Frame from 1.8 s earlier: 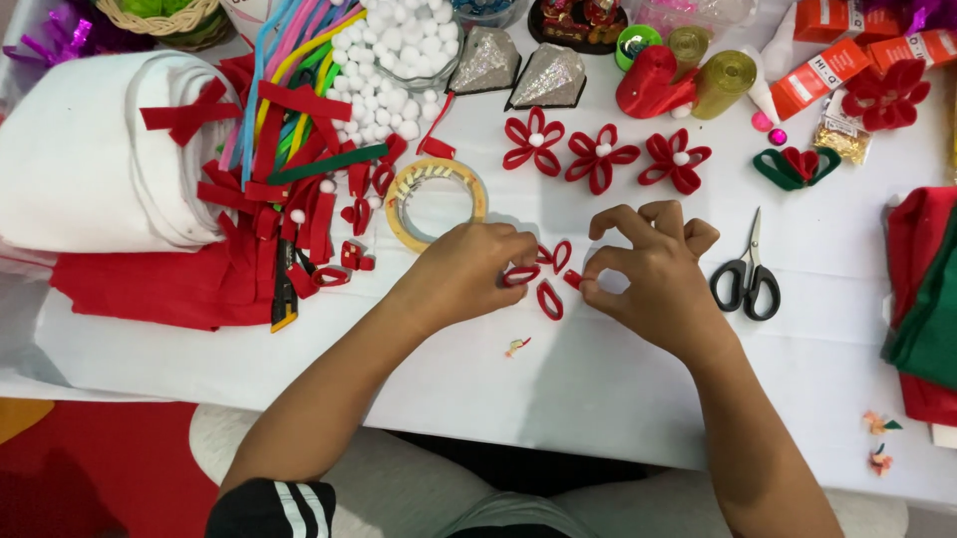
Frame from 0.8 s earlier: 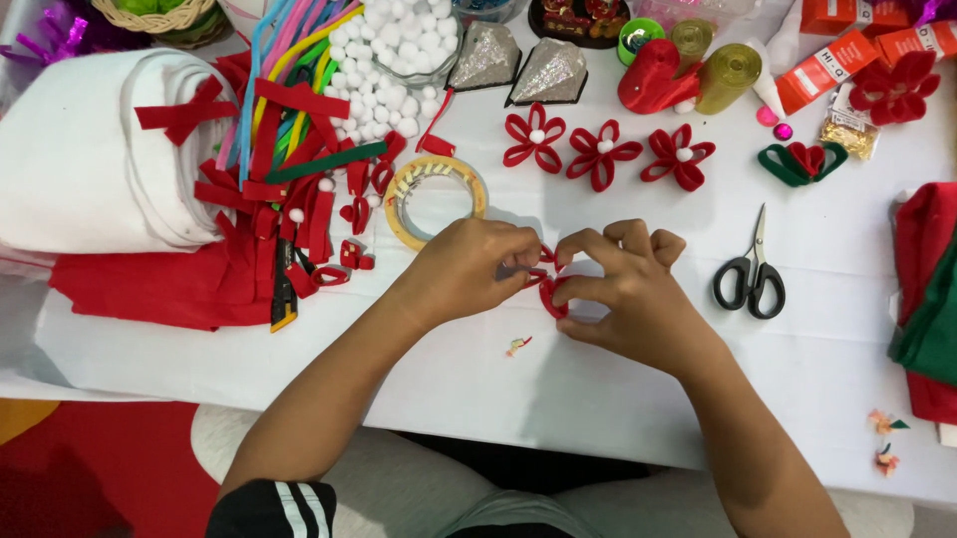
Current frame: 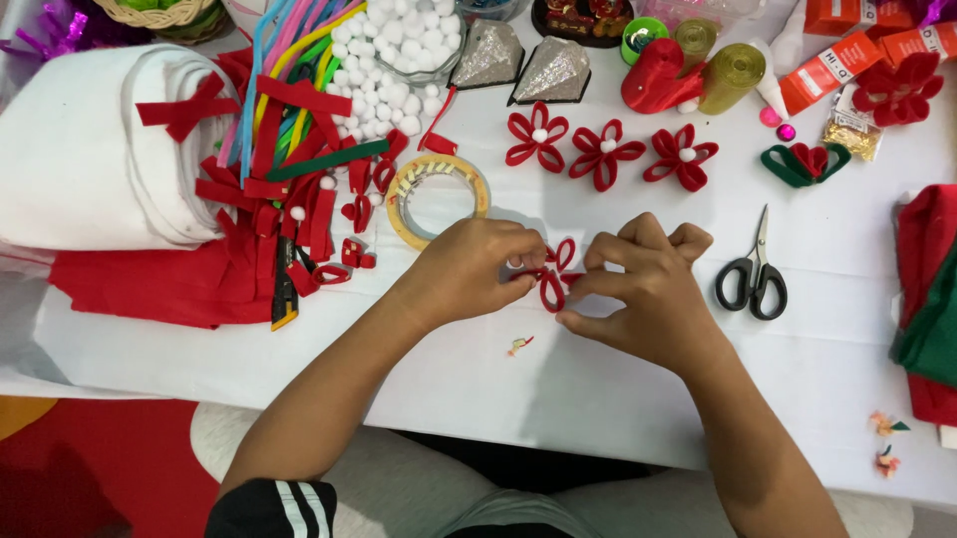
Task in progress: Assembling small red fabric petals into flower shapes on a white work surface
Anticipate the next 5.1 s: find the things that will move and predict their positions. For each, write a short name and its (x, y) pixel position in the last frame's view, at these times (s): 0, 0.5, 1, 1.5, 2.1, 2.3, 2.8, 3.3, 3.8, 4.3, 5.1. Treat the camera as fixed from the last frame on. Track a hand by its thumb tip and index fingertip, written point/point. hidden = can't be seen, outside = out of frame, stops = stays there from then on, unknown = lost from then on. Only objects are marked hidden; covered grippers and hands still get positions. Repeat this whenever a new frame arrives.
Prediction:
left hand: (527, 281)/(535, 268) (531, 283)/(538, 270) (528, 286)/(536, 267) (530, 280)/(534, 264) (530, 276)/(533, 264) (534, 256)/(535, 249) (529, 258)/(532, 253) (526, 250)/(532, 249) (525, 246)/(524, 251) (522, 254)/(525, 251) (512, 229)/(521, 245)
right hand: (560, 302)/(581, 303) (548, 308)/(565, 306) (543, 306)/(554, 305) (580, 291)/(595, 291) (567, 288)/(579, 298) (583, 266)/(580, 274) (569, 255)/(566, 255) (566, 256)/(560, 256) (572, 255)/(563, 256) (572, 258)/(563, 262) (584, 257)/(573, 258)

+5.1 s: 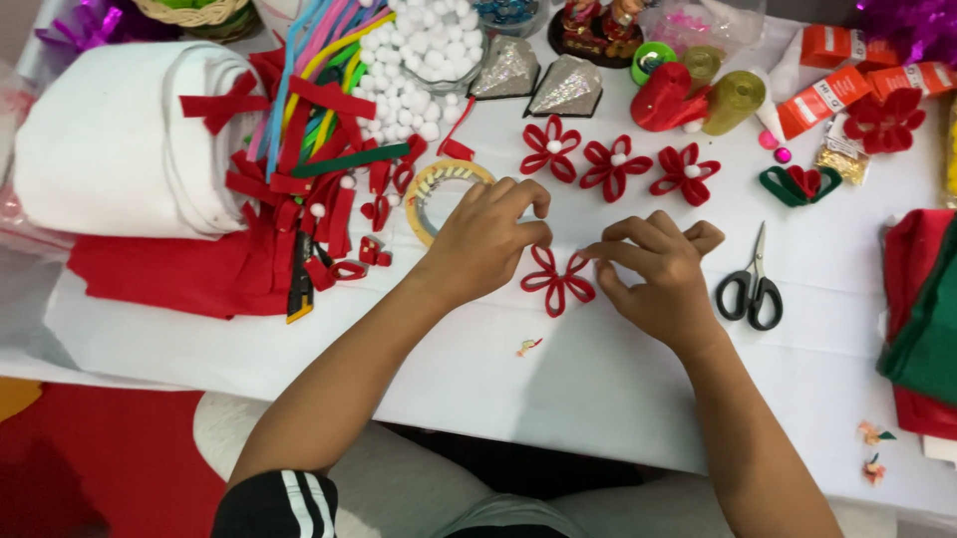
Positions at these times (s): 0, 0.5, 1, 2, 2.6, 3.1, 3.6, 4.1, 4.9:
red felt petal loop: (576, 262) (569, 263) (571, 263) (574, 264) (574, 262) (573, 262) (571, 262) (535, 193) (535, 193)
left hand: (525, 229)/(534, 245) (526, 226)/(544, 243) (513, 221)/(518, 221) (548, 270)/(543, 259) (520, 246)/(526, 234) (534, 246)/(531, 238) (541, 247)/(538, 239) (528, 232)/(529, 229) (526, 227)/(528, 228)
right hand: (595, 257)/(586, 258) (592, 238)/(575, 230) (432, 185)/(417, 183) (582, 270)/(584, 269) (592, 260)/(579, 242) (584, 258)/(581, 246) (582, 257)/(578, 245) (591, 257)/(581, 248) (567, 281)/(561, 276)

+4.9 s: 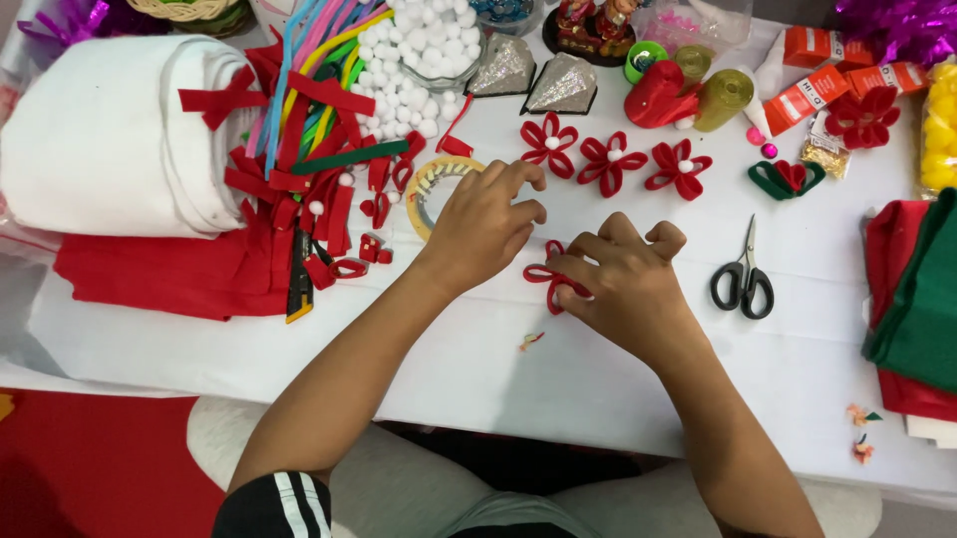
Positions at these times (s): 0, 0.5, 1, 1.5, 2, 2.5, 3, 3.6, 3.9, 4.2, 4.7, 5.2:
red felt petal loop: (579, 287) (578, 286) (578, 287) hidden hidden hidden (539, 204) stops
red felt petal loop: (538, 273) (538, 273) (537, 274) (538, 271) (530, 244) (505, 199) (503, 195) stops
red felt petal loop: (555, 297) (556, 297) (558, 296) (559, 295) (550, 266) (523, 221) (522, 218) (523, 218) (523, 218) (522, 213) (515, 214) (510, 211)
red felt petal loop: (555, 251) (555, 251) (553, 251) (553, 250) (545, 225) (521, 178) stops
left hand: (526, 222)/(529, 222) (528, 224)/(531, 225) (527, 225)/(530, 226) (523, 219)/(524, 217) (489, 217)/(492, 204) (458, 195)/(465, 180) (471, 195)/(473, 178) (490, 213)/(490, 188) (530, 235)/(507, 206) (516, 227)/(497, 216) (522, 223)/(489, 216) (504, 222)/(489, 221)
right hand: (569, 274)/(563, 269) (569, 273)/(559, 269) (566, 277)/(559, 273) (568, 274)/(566, 282) (556, 240)/(561, 254) (530, 196)/(528, 205) (527, 199)/(523, 194) (559, 213)/(569, 198) (550, 216)/(563, 206) (554, 212)/(563, 207) (541, 211)/(553, 196) (542, 207)/(553, 200)

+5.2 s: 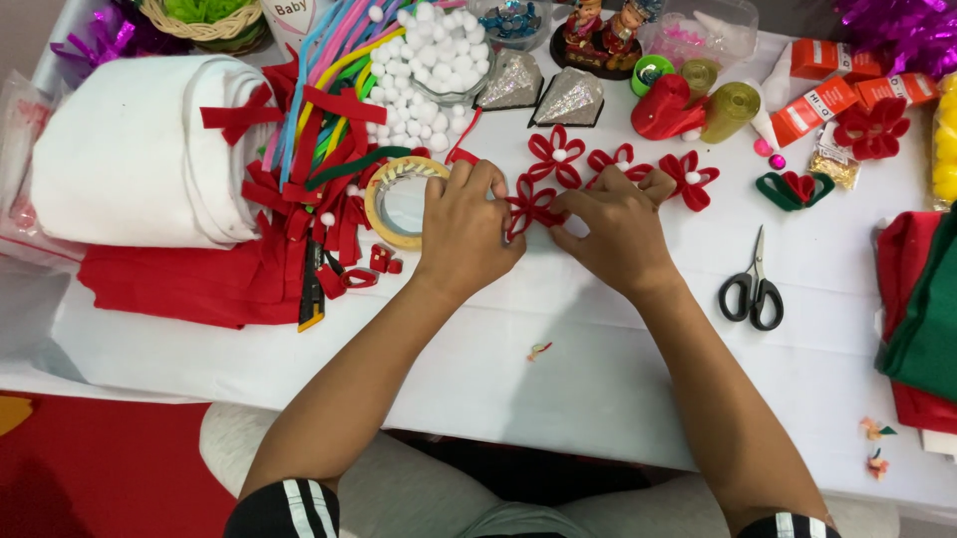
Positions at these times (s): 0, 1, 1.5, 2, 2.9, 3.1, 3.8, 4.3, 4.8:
small white pom-pom: hidden hidden hidden hidden (433, 129) (434, 126) (562, 143) (543, 193) (532, 197)
left hand: (511, 235)/(496, 234) (482, 198)/(482, 205) (471, 193)/(472, 203) (463, 189)/(474, 193) (473, 197)/(475, 202) (476, 199)/(475, 202) (476, 195)/(481, 204) (496, 197)/(508, 196) (502, 198)/(515, 200)
right hand: (549, 221)/(559, 214) (581, 190)/(570, 183) (470, 113)/(466, 109) (443, 124)/(441, 110) (423, 136)/(431, 128) (426, 134)/(435, 124) (564, 155)/(562, 125) (551, 198)/(548, 177) (542, 196)/(534, 193)

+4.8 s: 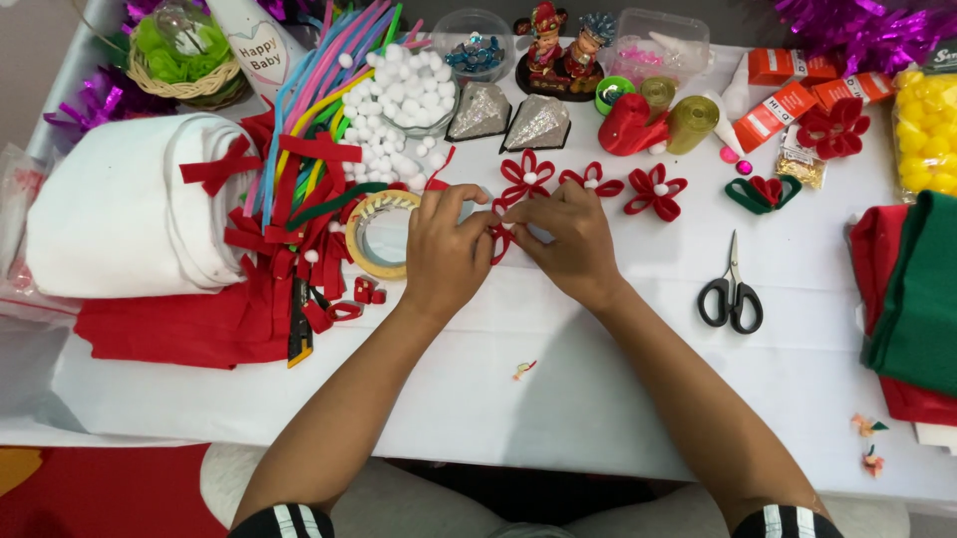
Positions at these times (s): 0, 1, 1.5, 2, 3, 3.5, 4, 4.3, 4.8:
left hand: (479, 228)/(492, 228) (479, 222)/(495, 226) (474, 218)/(492, 221) (447, 221)/(461, 218) stops
right hand: (517, 223)/(509, 221) (527, 222)/(517, 222) (537, 220)/(520, 222) (555, 225)/(545, 218) (615, 189)/(602, 179) (629, 191)/(628, 179) (622, 196)/(628, 187) (603, 200)/(620, 199) (594, 206)/(610, 203)

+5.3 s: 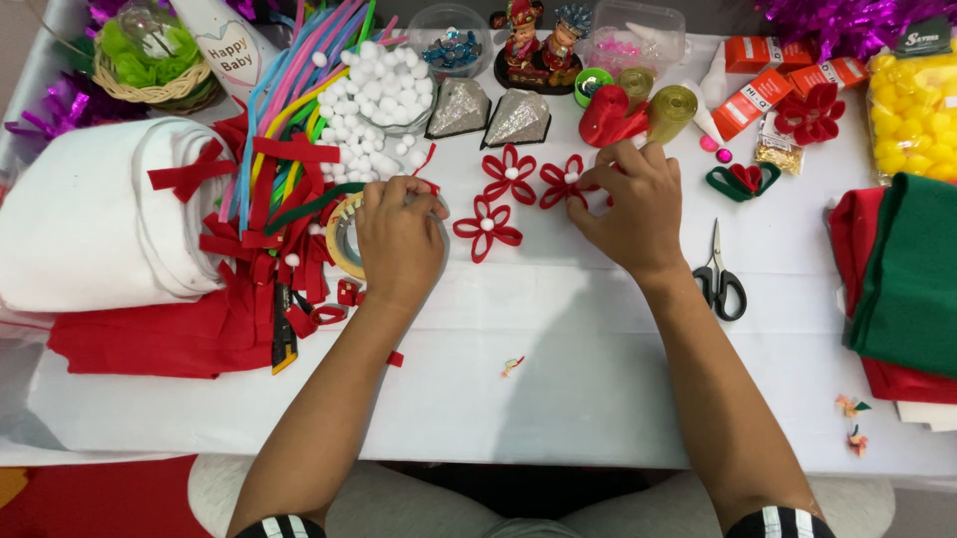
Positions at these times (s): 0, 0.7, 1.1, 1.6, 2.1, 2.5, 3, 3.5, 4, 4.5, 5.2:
red felt strip: (314, 267) (314, 267) (314, 267) (314, 267) (314, 267) (314, 267) (314, 267) (314, 267) (291, 264) (264, 260) (308, 258)
left hand: (424, 220)/(439, 223) (425, 219)/(438, 226) (421, 219)/(437, 225) (421, 218)/(437, 225) (424, 219)/(438, 223) (423, 219)/(439, 223) (432, 217)/(441, 223) (436, 233)/(442, 216) (434, 212)/(448, 209) (445, 202)/(447, 215) (469, 221)/(470, 196)
right hand: (580, 197)/(586, 190) (683, 164)/(640, 168) (689, 167)/(647, 175) (701, 159)/(653, 167) (627, 178)/(590, 171) (623, 180)/(584, 174) (562, 207)/(533, 207) (395, 255)/(374, 249) (325, 278)/(292, 286) (282, 254)/(263, 240) (381, 178)/(356, 173)

